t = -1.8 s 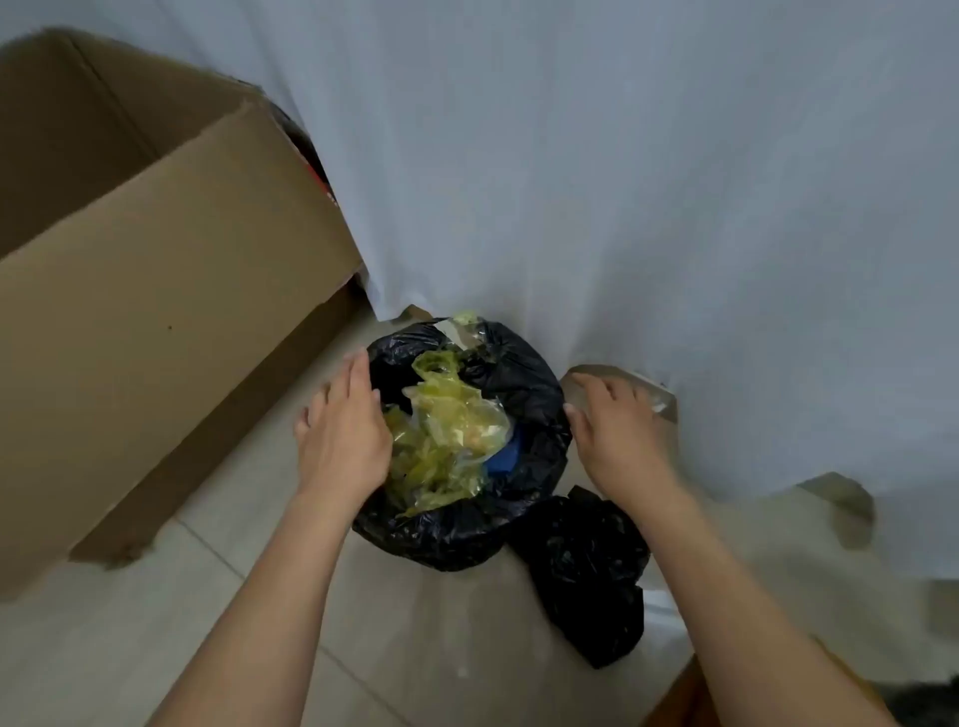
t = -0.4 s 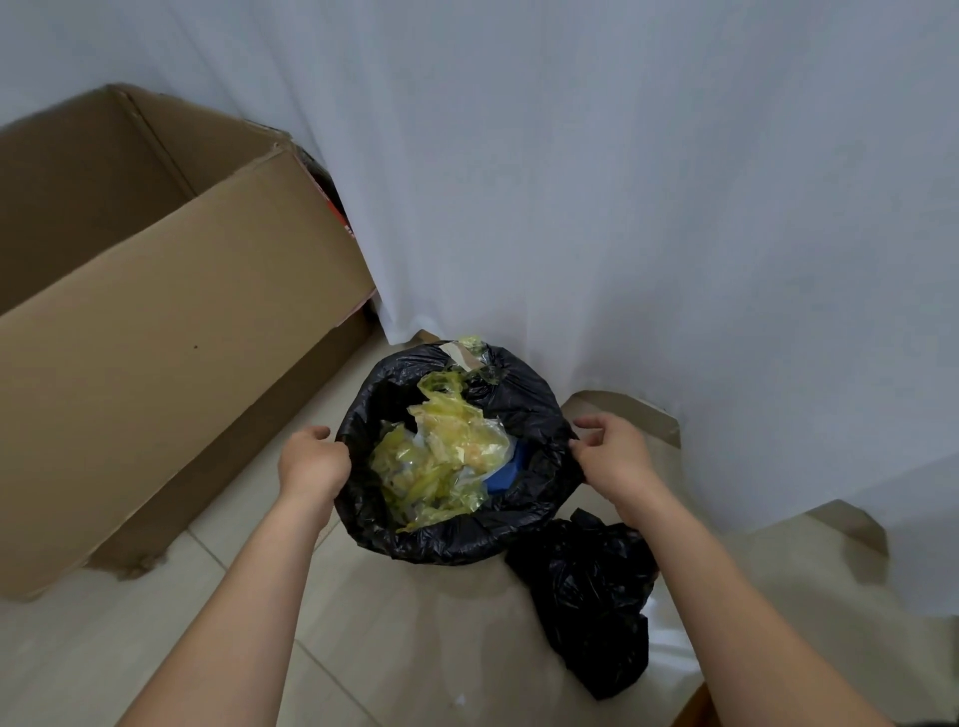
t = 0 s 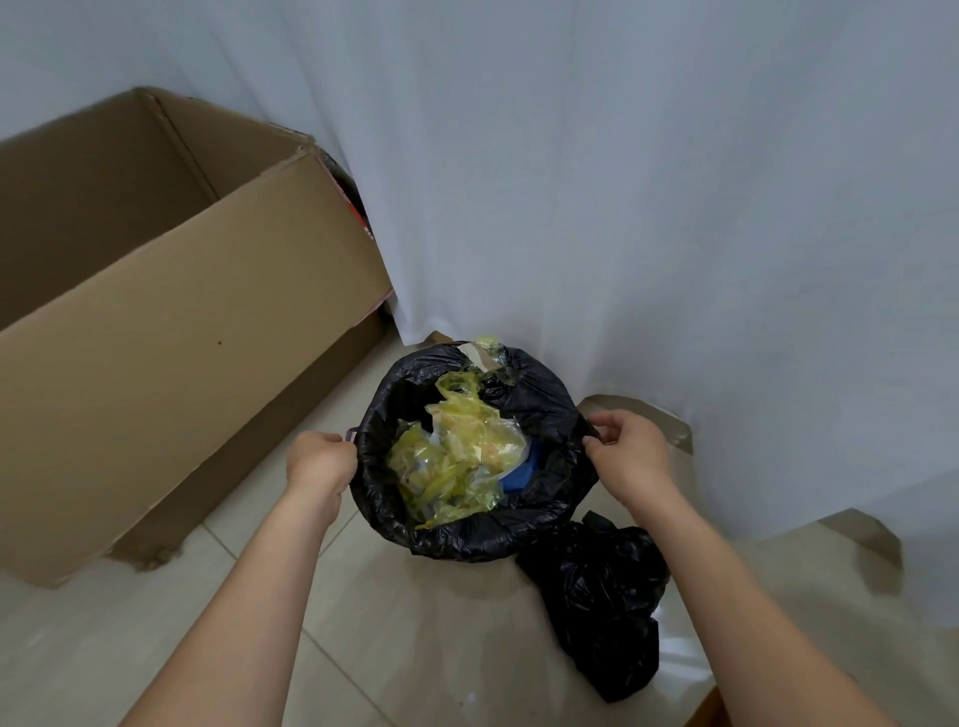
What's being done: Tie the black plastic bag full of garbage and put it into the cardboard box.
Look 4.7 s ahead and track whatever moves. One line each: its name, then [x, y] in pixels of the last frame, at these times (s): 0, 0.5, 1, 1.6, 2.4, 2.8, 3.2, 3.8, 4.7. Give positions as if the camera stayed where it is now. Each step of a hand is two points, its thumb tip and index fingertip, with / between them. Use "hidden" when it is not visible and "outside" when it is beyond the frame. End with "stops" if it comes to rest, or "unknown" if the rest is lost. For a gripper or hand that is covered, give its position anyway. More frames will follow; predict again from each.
left hand: [351, 450]/[357, 449] [348, 421]/[358, 417] [366, 483]/[362, 446] [371, 489]/[352, 473] [375, 380]/[366, 369] [377, 385]/[385, 371] [403, 389]/[376, 366] [358, 390]/[353, 375] [367, 399]/[359, 393]
right hand: [587, 434]/[585, 417] [590, 420]/[579, 415] [575, 462]/[594, 430] [585, 451]/[594, 423] [549, 371]/[558, 365] [552, 366]/[545, 361] [533, 366]/[545, 349] [573, 407]/[574, 387] [574, 395]/[587, 381]

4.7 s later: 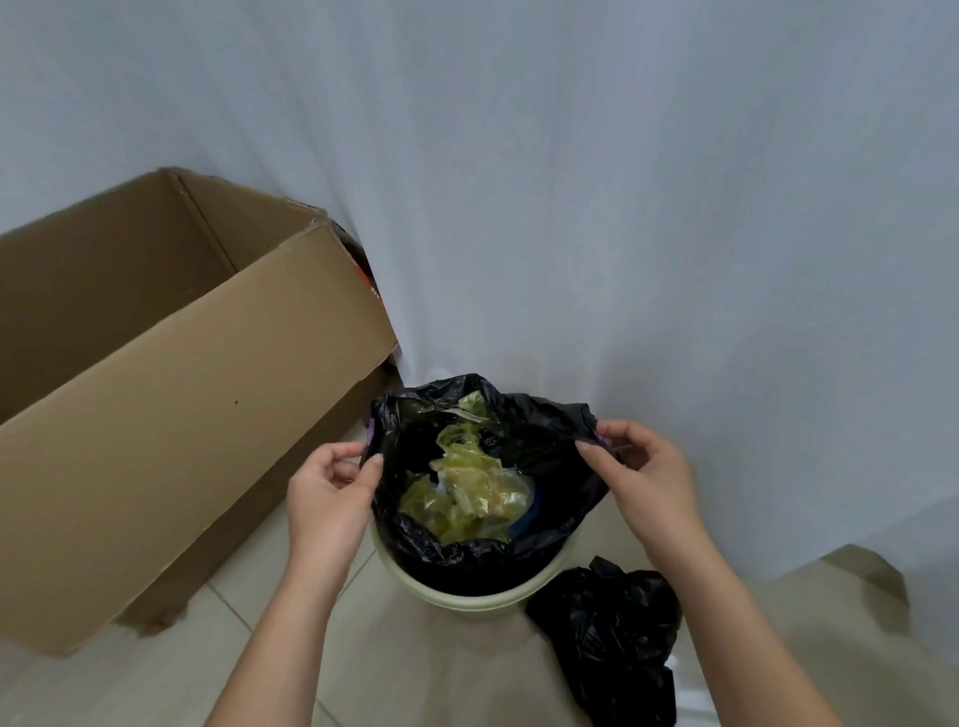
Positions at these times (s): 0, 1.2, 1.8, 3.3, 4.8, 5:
full black garbage bag with purple drawstring: [479, 486] [487, 508] [484, 514] [472, 521] [485, 515] [483, 517]
left hand: [380, 454]/[372, 448] [521, 425]/[500, 360] [472, 382]/[495, 426] [465, 430]/[456, 424] [439, 420]/[457, 441] [444, 427]/[455, 446]
right hand: [575, 444]/[586, 431] [519, 351]/[516, 347] [488, 401]/[480, 398] [477, 417]/[449, 411] [538, 399]/[529, 421] [541, 398]/[534, 422]

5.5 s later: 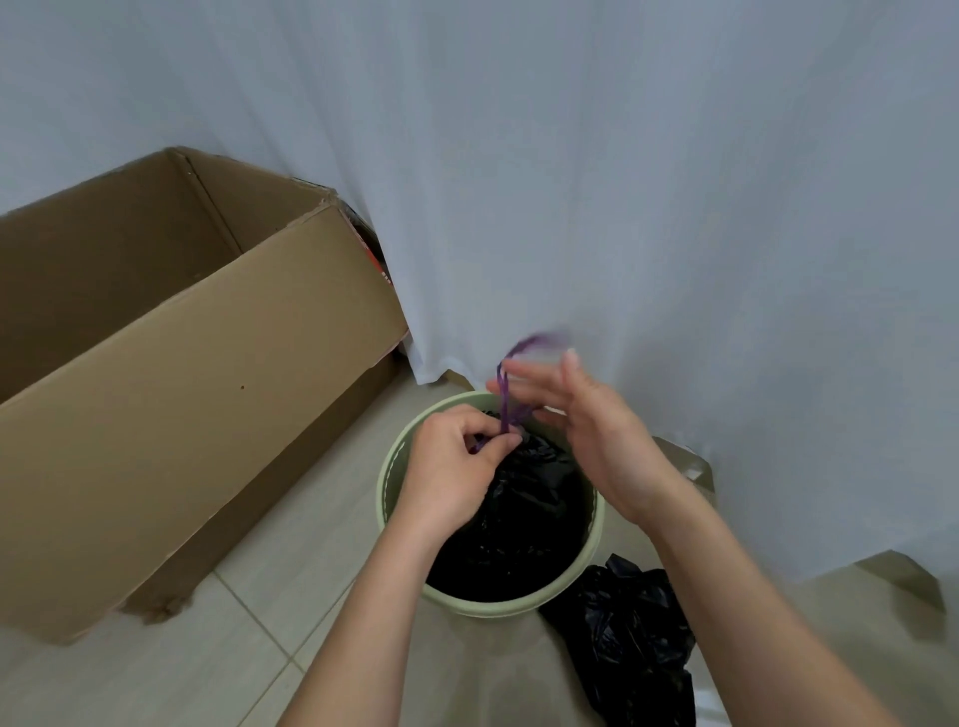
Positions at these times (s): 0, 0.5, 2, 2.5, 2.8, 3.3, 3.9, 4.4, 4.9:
full black garbage bag with purple drawstring: [506, 517] [500, 516] [485, 527] [491, 525] [493, 522] [494, 514] stops
left hand: [522, 432]/[528, 435] [495, 420]/[500, 412] [481, 447]/[482, 428] [473, 442]/[477, 428] [484, 451]/[497, 439] [475, 452]/[464, 463] [427, 447]/[430, 461] [442, 473]/[434, 457] [445, 514]/[430, 453]
right hand: [563, 351]/[499, 366] [521, 427]/[519, 450] [491, 443]/[478, 428] [492, 450]/[496, 414] [503, 451]/[500, 422] [518, 432]/[508, 429] [555, 422]/[550, 426] [560, 405]/[563, 385] [533, 515]/[542, 454]

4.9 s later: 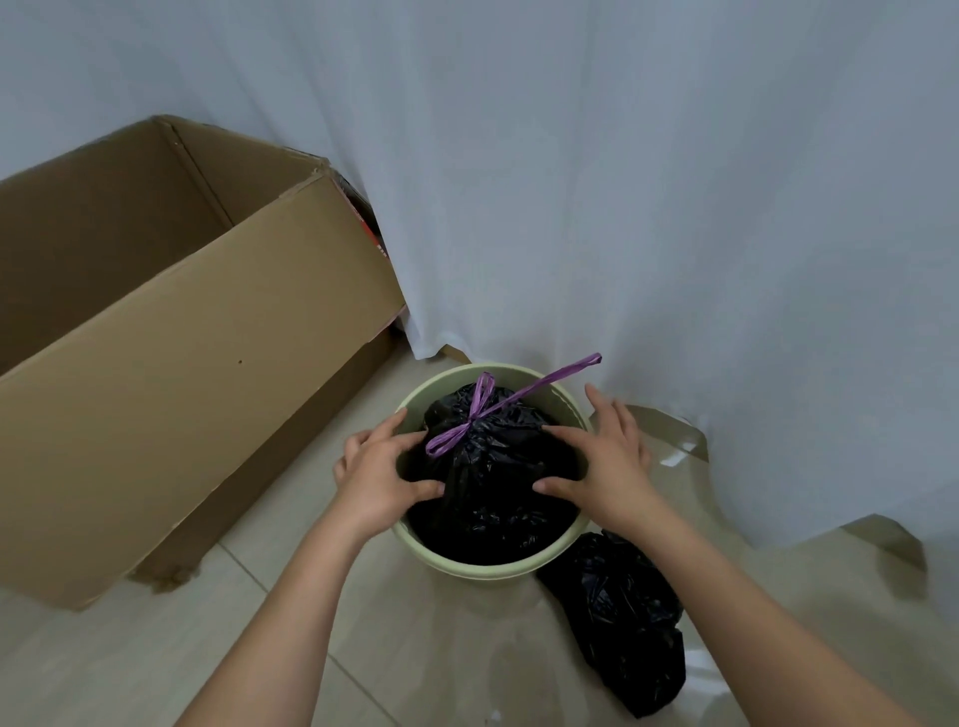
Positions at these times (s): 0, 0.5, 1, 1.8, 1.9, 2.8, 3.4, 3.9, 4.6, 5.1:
full black garbage bag with purple drawstring: [493, 477] [495, 468] [495, 427] [385, 85] outside hidden outside outside [152, 246] [198, 240]
left hand: [445, 484]/[430, 425] [426, 447]/[429, 445] [425, 394]/[430, 379] [166, 32]/outside outside unknown
right hand: [531, 483]/[540, 425] [564, 428]/[568, 428] [570, 378]/[574, 384] outside outside unknown

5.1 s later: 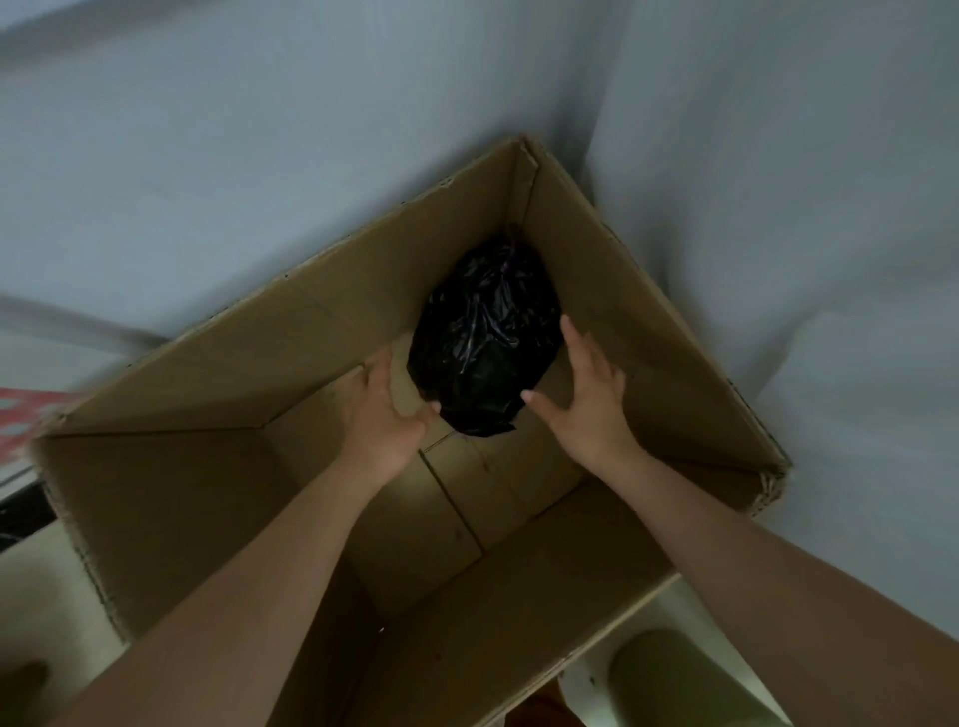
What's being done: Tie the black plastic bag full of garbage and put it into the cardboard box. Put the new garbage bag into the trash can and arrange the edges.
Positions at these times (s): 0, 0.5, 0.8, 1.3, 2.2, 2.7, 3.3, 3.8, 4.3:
left hand: [440, 396]/[383, 340] [470, 513]/[421, 418] [514, 675]/[480, 571] outside outside outside outside outside outside
right hand: [522, 388]/[567, 309] [552, 486]/[593, 392] [636, 662]/[688, 573] outside outside outside outside outside outside

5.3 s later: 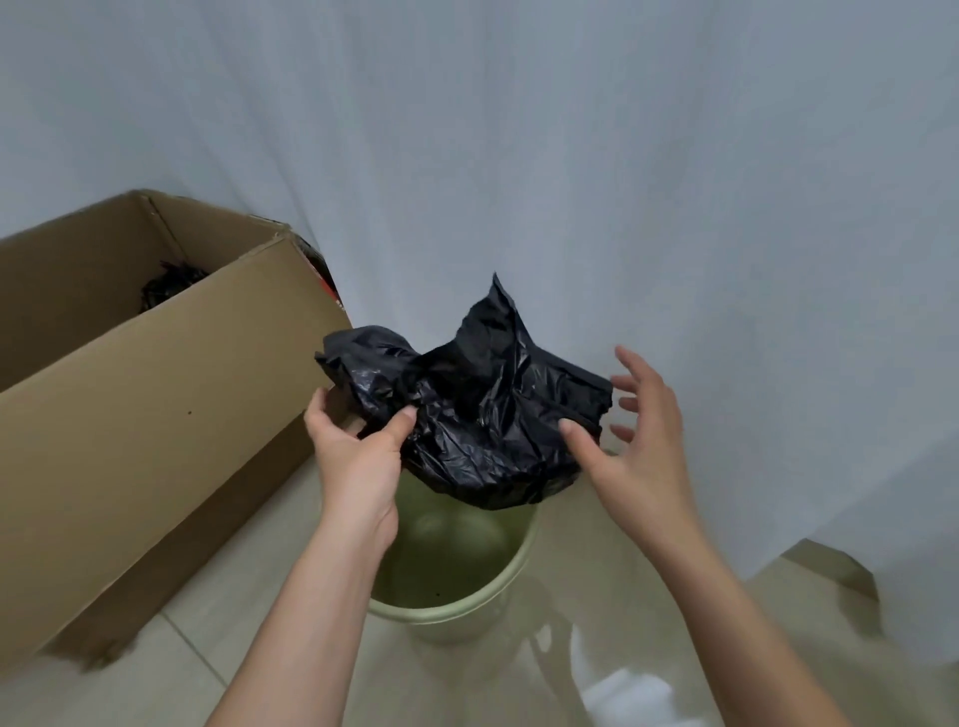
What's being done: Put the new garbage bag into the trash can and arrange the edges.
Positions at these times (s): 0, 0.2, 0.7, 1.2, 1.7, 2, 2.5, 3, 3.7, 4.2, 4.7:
empty black garbage bag: [477, 412] [490, 436] [522, 419] [498, 431] [504, 439] [501, 428] [492, 448] [449, 426] [477, 406] [414, 415] [414, 471]
left hand: [414, 409]/[328, 379] [477, 414]/[434, 389] [471, 406]/[433, 384] [399, 417]/[402, 406] [420, 396]/[383, 368] [500, 404]/[441, 357] [482, 437]/[476, 413] [386, 391]/[391, 376] [387, 404]/[355, 366] [360, 456]/[343, 422] [391, 532]/[409, 474]
right hand: [560, 422]/[608, 350] [478, 492]/[499, 394] [568, 415]/[562, 395] [576, 409]/[580, 391] [575, 416]/[568, 403] [547, 446]/[515, 437] [507, 448]/[516, 369] [520, 459]/[523, 412] [545, 385]/[539, 377] [472, 423]/[468, 414] [469, 404]/[487, 379]

